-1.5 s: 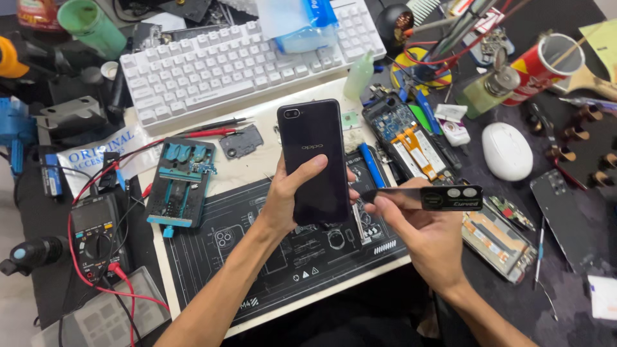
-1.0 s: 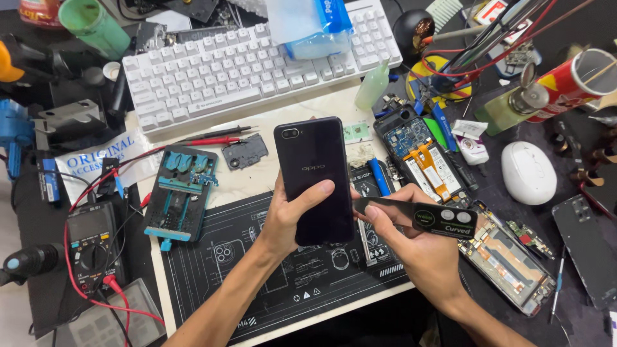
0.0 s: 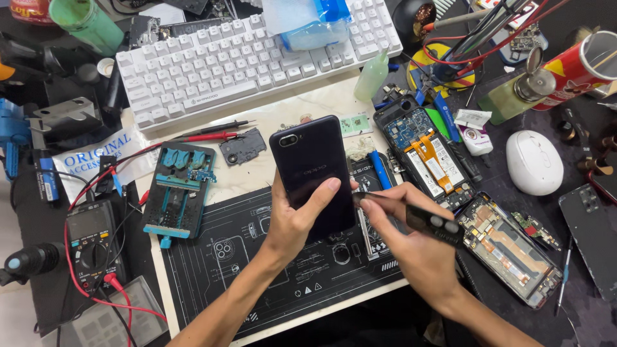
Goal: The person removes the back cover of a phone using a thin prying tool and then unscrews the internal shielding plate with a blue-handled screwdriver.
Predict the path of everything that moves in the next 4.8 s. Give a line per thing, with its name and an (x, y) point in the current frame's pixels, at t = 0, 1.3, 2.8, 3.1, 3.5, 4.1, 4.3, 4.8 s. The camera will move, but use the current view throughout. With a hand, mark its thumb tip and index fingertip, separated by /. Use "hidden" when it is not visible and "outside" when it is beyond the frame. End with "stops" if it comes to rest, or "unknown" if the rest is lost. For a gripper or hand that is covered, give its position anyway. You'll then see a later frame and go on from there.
dark purple Oppo phone: (313, 179) (316, 181) (307, 183) (306, 184) (305, 174) (303, 176) (299, 170) (285, 169)
thin metal prying tool with black handle: (410, 215) (409, 200) (412, 229) (411, 233) (404, 209) (398, 222) (398, 224) (393, 210)
left hand: (335, 182)/(329, 151) (335, 182)/(331, 153) (321, 186)/(342, 184) (322, 187)/(343, 186) (321, 174)/(338, 165) (316, 170)/(330, 159) (308, 162)/(322, 156) (269, 151)/(288, 138)
right hand: (368, 209)/(369, 205) (364, 205)/(357, 200) (357, 230)/(354, 221) (357, 228)/(355, 218) (359, 215)/(355, 209) (357, 227)/(355, 224) (356, 223)/(352, 221) (355, 205)/(355, 206)

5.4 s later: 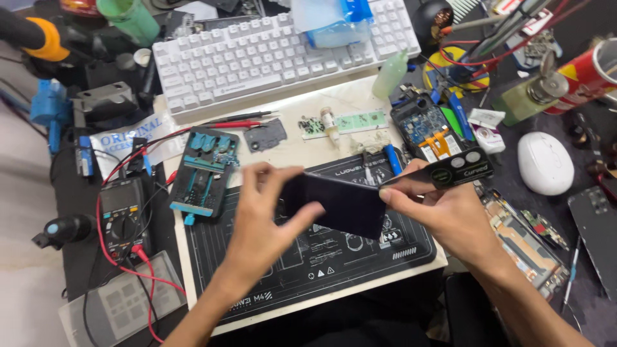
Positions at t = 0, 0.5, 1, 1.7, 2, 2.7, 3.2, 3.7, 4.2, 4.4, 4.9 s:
dark purple Oppo phone: (335, 204) (322, 203) (320, 203) (309, 208) (306, 225) (305, 214) (306, 215) (307, 209) (313, 203) (314, 202) (307, 199)
thin metal prying tool with black handle: (434, 174) (424, 181) (423, 202) (403, 275) (376, 294) (405, 271) (417, 269) (391, 273) (401, 258) (407, 263) (410, 256)
left hand: (319, 211)/(297, 168) (354, 228)/(352, 178) (351, 226)/(355, 185) (346, 239)/(322, 217) (343, 255)/(310, 239) (338, 244)/(310, 227) (334, 248)/(316, 225) (333, 239)/(325, 225) (342, 238)/(328, 219) (336, 244)/(322, 213) (331, 237)/(316, 205)
right hand: (389, 196)/(396, 187) (383, 201)/(381, 185) (376, 208)/(373, 193) (355, 244)/(354, 231) (348, 268)/(348, 247) (356, 251)/(358, 242) (373, 242)/(373, 232) (360, 254)/(362, 236) (362, 243)/(361, 220) (363, 243)/(361, 225) (359, 239)/(366, 236)

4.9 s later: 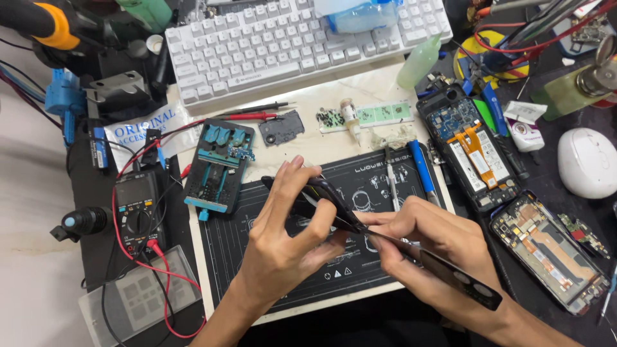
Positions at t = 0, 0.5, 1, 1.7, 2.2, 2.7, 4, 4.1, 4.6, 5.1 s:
dark purple Oppo phone: (323, 200) (317, 198) (311, 198) (292, 205) (295, 197) (300, 195) (320, 203) (318, 210) (317, 218) (321, 208)
thin metal prying tool with black handle: (434, 265) (424, 272) (403, 279) (379, 286) (376, 273) (379, 263) (375, 266) (376, 273) (380, 275) (384, 261)
phone panel with gray inner side: hidden hidden hidden (299, 227) (289, 224) (284, 227) (306, 244) (306, 246) (310, 262) (309, 261)
left hand: (347, 238)/(332, 206) (349, 235)/(338, 207) (337, 253)/(312, 210) (291, 222)/(284, 211) (288, 229)/(290, 203) (281, 243)/(290, 205) (317, 265)/(301, 234) (326, 272)/(299, 248) (306, 280)/(307, 265) (299, 276)/(305, 264)
right hand: (378, 244)/(386, 241) (370, 244)/(381, 230) (353, 240)/(361, 233) (331, 249)/(337, 243) (336, 243)/(339, 233) (338, 236)/(342, 226) (339, 235)/(347, 222) (342, 239)/(346, 226) (336, 240)/(341, 228) (339, 236)/(350, 224)

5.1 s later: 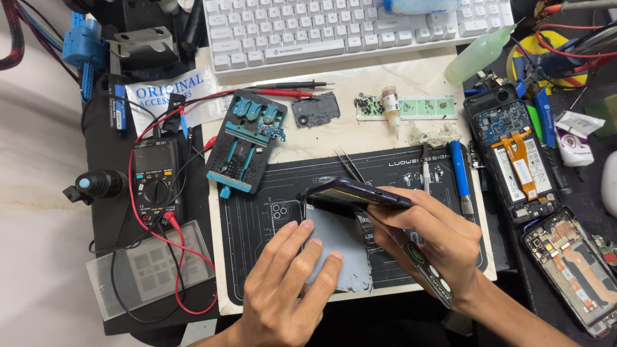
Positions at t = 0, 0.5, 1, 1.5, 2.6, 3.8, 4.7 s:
dark purple Oppo phone: (357, 196) (347, 211) (335, 171) (422, 230) (478, 241) (323, 176) (323, 181)
thin metal prying tool with black handle: (416, 258) (416, 278) (445, 196) (443, 180) (443, 180) (443, 180) (452, 190)
phone panel with gray inner side: (339, 249) (334, 227) hidden hidden hidden hidden hidden
left hand: (326, 262)/(335, 252) (322, 226)/(301, 172) (329, 165)/(327, 144) (434, 200)/(432, 201) (476, 270)/(476, 194) (363, 195)/(348, 153) (346, 205)/(341, 163)
right hand: (371, 226)/(386, 216) (380, 253)/(375, 244) (432, 228)/(453, 219) (491, 221)/(492, 191) (515, 232)/(495, 222) (444, 214)/(452, 194) (397, 203)/(405, 182)

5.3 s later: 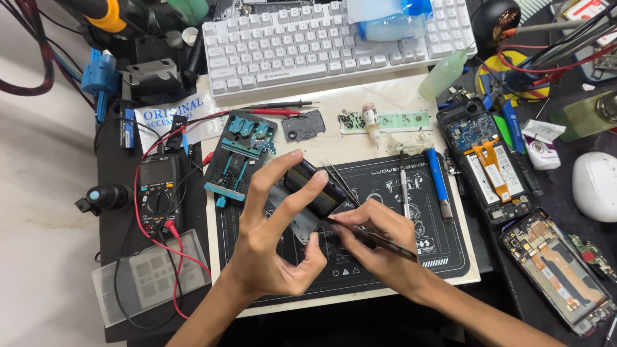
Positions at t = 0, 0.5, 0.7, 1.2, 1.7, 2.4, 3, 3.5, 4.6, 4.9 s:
dark purple Oppo phone: (316, 190) (319, 188) (318, 188) (318, 188) (319, 211) (322, 219) (293, 236) (292, 235) (324, 255) (319, 249)
thin metal prying tool with black handle: (374, 239) (362, 242) (367, 248) (361, 253) (390, 198) (358, 279) (411, 266) (406, 284) (393, 283) (392, 281)
phone panel with gray inner side: (294, 216) (296, 217) (294, 220) (295, 219) (292, 214) (309, 212) (324, 211) (319, 209) (348, 215) (344, 211)
left hand: (312, 237)/(323, 178) (305, 241)/(320, 177) (303, 243)/(319, 177) (304, 242)/(320, 177) (299, 255)/(334, 219) (349, 238)/(311, 204) (316, 246)/(314, 197) (309, 253)/(310, 196) (338, 278)/(353, 207) (329, 275)/(345, 201)
right hand: (338, 231)/(341, 221) (336, 233)/(343, 225) (338, 231)/(344, 221) (334, 245)/(339, 231) (354, 230)/(341, 224) (346, 263)/(331, 233) (360, 261)/(362, 247) (359, 266)/(365, 256) (360, 270)/(360, 254) (363, 268)/(361, 251)

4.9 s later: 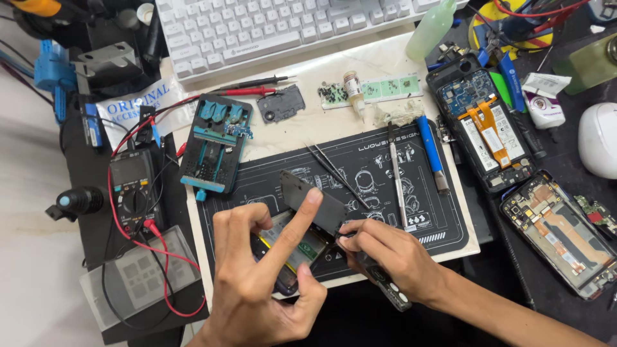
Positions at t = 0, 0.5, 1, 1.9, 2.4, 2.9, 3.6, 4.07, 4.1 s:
dark purple Oppo phone: (289, 249) (268, 227) (277, 177) (294, 137) (289, 152) (315, 156) (322, 157) (311, 154) (310, 154)
thin metal prying tool with black handle: (374, 273) (368, 285) (365, 262) (397, 176) stops
phone panel with gray inner side: (314, 204) (288, 190) (283, 173) (313, 129) (310, 144) (324, 150) (341, 146) (350, 144) (352, 144)
left hand: (304, 274)/(313, 195) (258, 246)/(268, 169) (290, 175)/(227, 133) (300, 132)/(296, 88) (301, 152)/(293, 93) (325, 174)/(306, 94) (325, 168)/(315, 104) (307, 161)/(311, 103) (305, 160)/(311, 102)
right hand: (349, 255)/(346, 238) (340, 260)/(339, 245) (326, 240)/(328, 232) (390, 274)/(424, 235) (342, 329)/(349, 256) (324, 223)/(335, 152) (340, 215)/(344, 150) (362, 204)/(363, 148) (365, 203)/(366, 148)

